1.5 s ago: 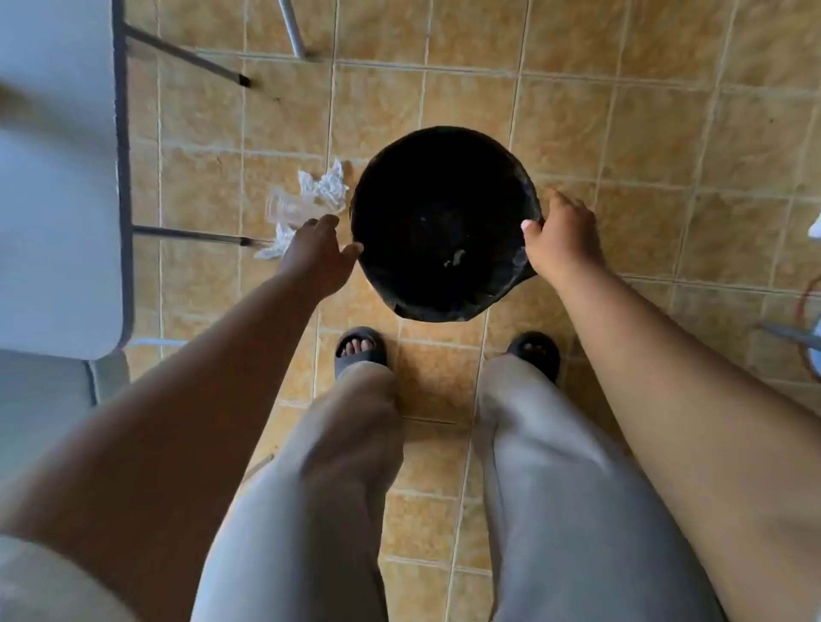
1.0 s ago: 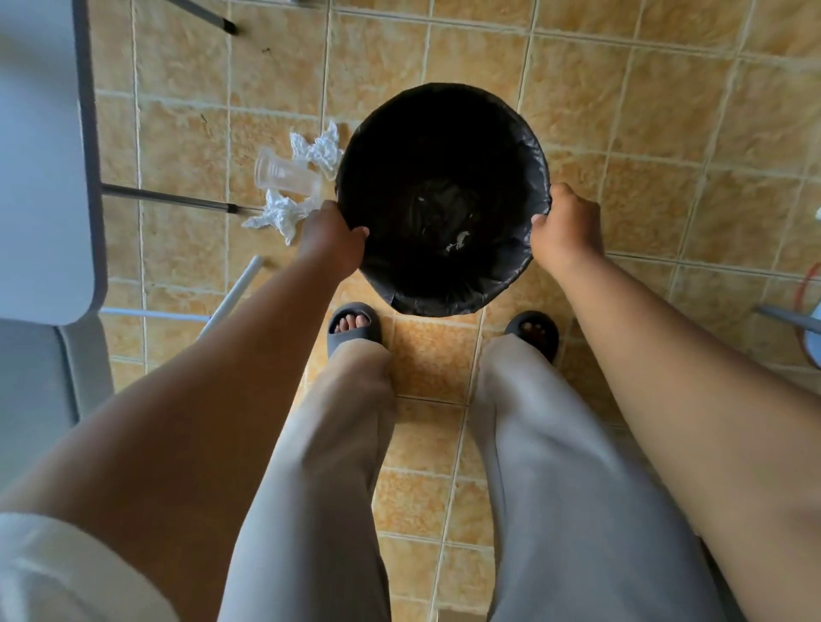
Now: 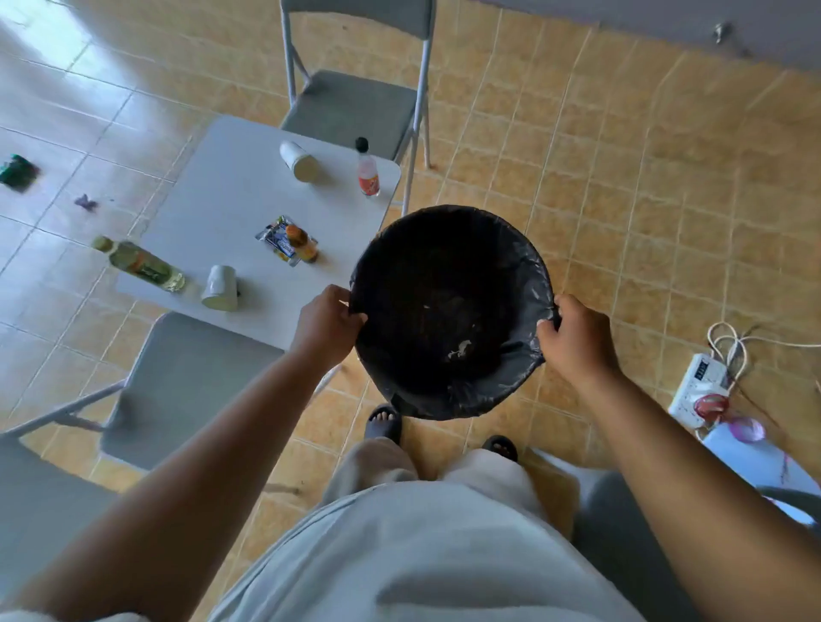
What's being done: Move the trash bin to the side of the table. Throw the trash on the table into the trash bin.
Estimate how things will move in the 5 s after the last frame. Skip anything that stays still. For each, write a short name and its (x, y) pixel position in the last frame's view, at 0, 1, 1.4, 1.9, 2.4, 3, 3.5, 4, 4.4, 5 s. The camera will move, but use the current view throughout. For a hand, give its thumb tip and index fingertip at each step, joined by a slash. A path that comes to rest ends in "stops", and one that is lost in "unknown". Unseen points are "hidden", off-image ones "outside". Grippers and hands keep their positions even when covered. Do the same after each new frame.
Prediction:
trash bin with black liner: (452, 310) (328, 337) (272, 319) (261, 310) (266, 287) (254, 291) (245, 275) (249, 285) (246, 284) (254, 293)
white paper cup: (221, 287) (221, 287) (221, 287) (221, 287) (221, 287) (221, 287) (221, 287) (221, 287) (213, 294) (203, 264)
left hand: (359, 316)/(352, 303) (243, 407)/(223, 386) (206, 394)/(193, 382) (242, 395)/(225, 390) (281, 362)/(264, 364) (264, 363)/(247, 375) (201, 295)/(147, 319) (205, 294)/(152, 316) (204, 293)/(148, 313) (197, 308)/(149, 313)
right hand: (549, 320)/(551, 314) (409, 267)/(392, 260) (330, 244)/(320, 240) (276, 225)/(265, 226) (251, 206)/(240, 217) (242, 216)/(231, 225) (186, 221)/(182, 221) (215, 268)/(210, 270) (218, 279)/(212, 275) (206, 243)/(180, 229)

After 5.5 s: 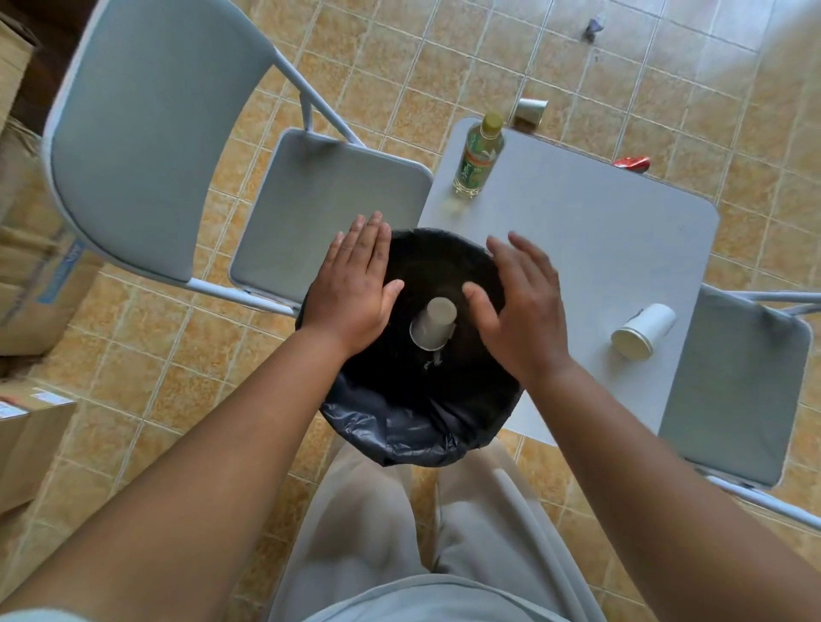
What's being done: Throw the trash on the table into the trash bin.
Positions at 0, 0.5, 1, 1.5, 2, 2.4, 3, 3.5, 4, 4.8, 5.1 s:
green-label bottle with yellow cap: (478, 156) (478, 156) (482, 165) (484, 294) (405, 327) (398, 319) stops
small brown glass bottle: hidden hidden hidden hidden hidden hidden hidden (530, 361) (532, 357) (436, 354) (431, 338)
left hand: (396, 279)/(380, 224) (398, 280)/(380, 227) (397, 284)/(380, 226) (381, 288)/(380, 227) (383, 282)/(382, 222) (376, 300)/(370, 240) (393, 390)/(359, 337) (389, 385)/(357, 333) (391, 385)/(358, 332) stops
right hand: (474, 283)/(499, 243) (496, 143)/(499, 102) (501, 149)/(509, 127) (539, 266)/(555, 234) (413, 335)/(407, 310) (458, 325)/(461, 288) (464, 361)/(499, 316) (558, 364)/(557, 330) (528, 366)/(533, 361) (439, 339)/(440, 318) (451, 326)/(447, 303)

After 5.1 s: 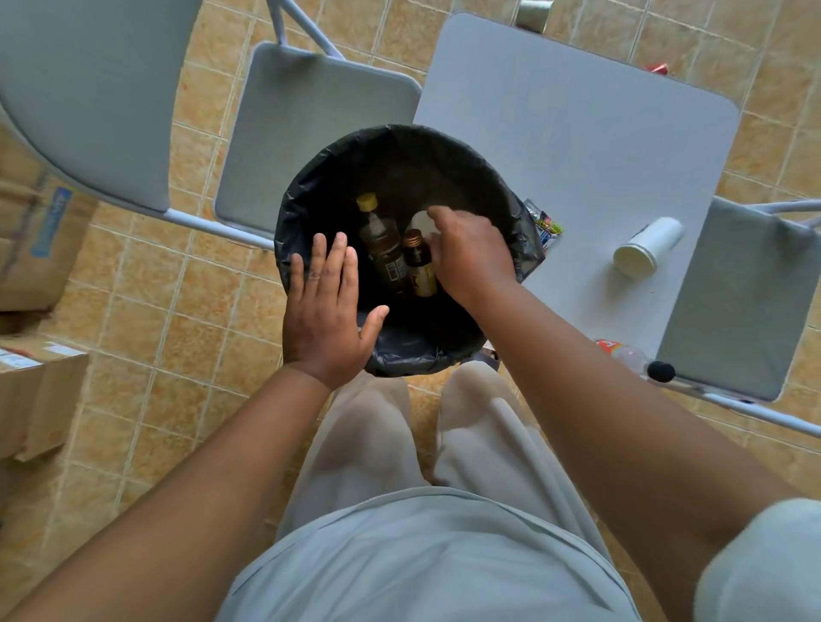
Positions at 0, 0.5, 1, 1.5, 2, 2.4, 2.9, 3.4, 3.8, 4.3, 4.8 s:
trash bin with black liner: (407, 250) (405, 247) (404, 243) (406, 241) (406, 244) (408, 247) (402, 248) (467, 238) (560, 242) (573, 245) (574, 245)
Dentyne gum packet: (543, 226) (543, 226) (525, 270) (511, 303) (606, 216) (426, 259) (522, 270) stops
red-label clear bottle with black cap: (632, 359) (632, 359) (632, 359) (632, 359) (632, 359) (632, 359) (632, 359) (632, 359) (632, 359) (632, 359) (728, 341)
left hand: (380, 300)/(345, 246) (377, 297)/(345, 243) (379, 295)/(345, 239) (378, 294)/(346, 240) (381, 297)/(347, 243) (379, 295)/(345, 242) (368, 288)/(330, 241) (430, 273)/(396, 218) (525, 270)/(498, 208) (530, 273)/(506, 210) (530, 271)/(506, 209)
right hand: (437, 236)/(433, 212) (562, 239)/(565, 233) (534, 270)/(536, 241) (526, 285)/(531, 264) (614, 227)/(660, 199) (421, 268)/(438, 219) (489, 253)/(487, 203) (578, 269)/(569, 212) (620, 275)/(653, 225) (657, 347)/(676, 332) (744, 335)/(782, 335)

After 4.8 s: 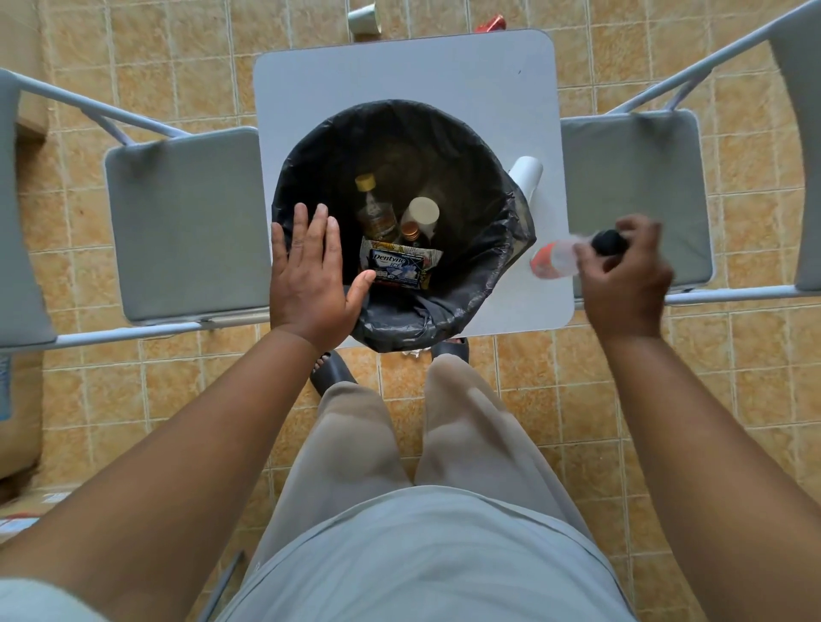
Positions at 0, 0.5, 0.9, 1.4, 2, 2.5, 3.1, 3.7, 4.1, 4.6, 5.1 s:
trash bin with black liner: (400, 224) (396, 225) (400, 226) (395, 224) (400, 222) (402, 221) (402, 221) (392, 223) (393, 243) (412, 443) (404, 511)
red-label clear bottle with black cap: (575, 254) (457, 179) (428, 221) stops
tall white paper cup: (525, 177) (525, 177) (525, 177) (524, 177) (524, 178) (570, 105) (398, 289) (454, 424) stops
left hand: (368, 265)/(327, 218) (367, 264)/(326, 217) (368, 264)/(327, 217) (368, 264)/(329, 218) (365, 265)/(327, 217) (366, 264)/(328, 217) (367, 264)/(327, 215) (346, 248)/(309, 200) (283, 225)/(289, 186) (326, 364)/(352, 328) (361, 456)/(391, 439)
right hand: (582, 243)/(617, 230) (484, 187)/(497, 164) (432, 279)/(444, 270) (496, 191)/(505, 163) (501, 184)/(537, 185) (545, 109)/(576, 97) (406, 264)/(407, 218) (506, 212)/(505, 166) (508, 255)/(520, 211) (496, 520)/(528, 493) (449, 559)/(470, 545)

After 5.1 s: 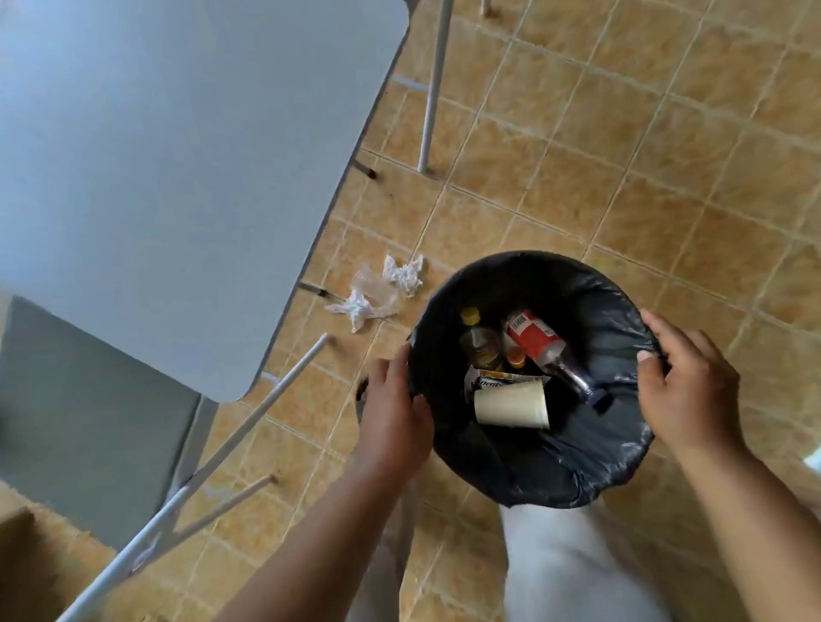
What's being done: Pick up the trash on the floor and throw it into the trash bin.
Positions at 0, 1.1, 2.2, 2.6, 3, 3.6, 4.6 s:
trash bin with black liner: (532, 378) (507, 220) (510, 225) (503, 233) stops
crumpled white tissue: (404, 273) (404, 273) (404, 273) (404, 273) (412, 275) (407, 168) (455, 243)
left hand: (418, 391)/(415, 335) (433, 206)/(435, 180) (443, 208)/(430, 172) (413, 224)/(408, 224) (414, 291)/(417, 257) (396, 169)/(398, 156) (382, 259)/(356, 263)
right hand: (653, 357)/(651, 314) (575, 207)/(585, 179) (455, 296)/(455, 251) stops

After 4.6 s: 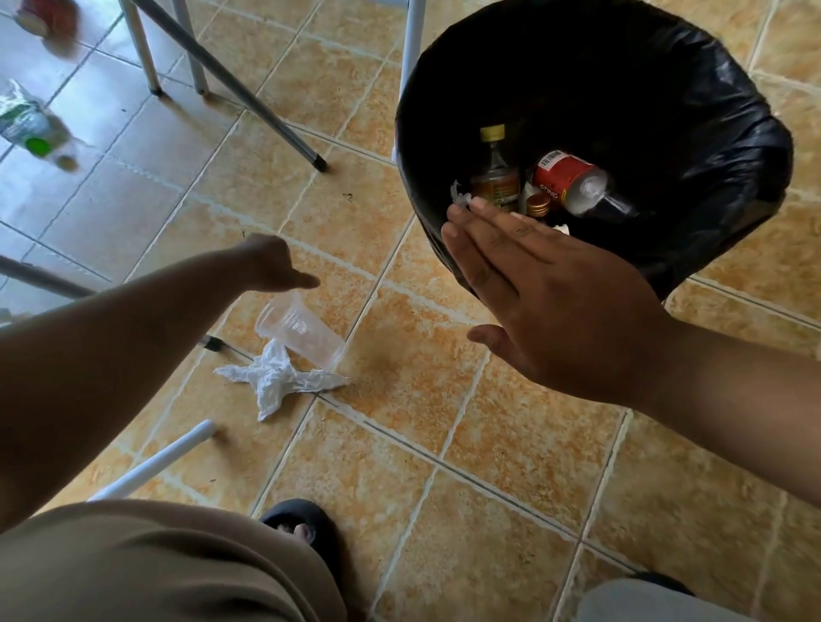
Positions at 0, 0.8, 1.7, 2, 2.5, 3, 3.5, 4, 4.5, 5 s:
trash bin with black liner: (590, 154) (589, 151) (589, 155) (589, 154) (589, 151) (602, 154) (562, 166) (573, 164) outside hidden
clear plastic cup: (300, 332) outside (497, 192) stops
crumpled white tissue: (275, 377) (275, 377) (275, 377) (299, 387) (332, 79) (541, 173) (548, 192) stops
left hand: (319, 280)/(273, 288) outside (351, 329)/(298, 286) (304, 383)/(299, 347) (304, 71)/(303, 57) (514, 143)/(546, 75) (423, 123)/(417, 74) (415, 119)/(419, 97) outside unknown
right hand: (469, 321)/(464, 216) (468, 318)/(463, 215) (471, 319)/(463, 215) (471, 318)/(464, 214) (471, 319)/(463, 216) (471, 319)/(460, 219) (622, 154)/(652, 69) (719, 131)/(726, 108) outside unknown

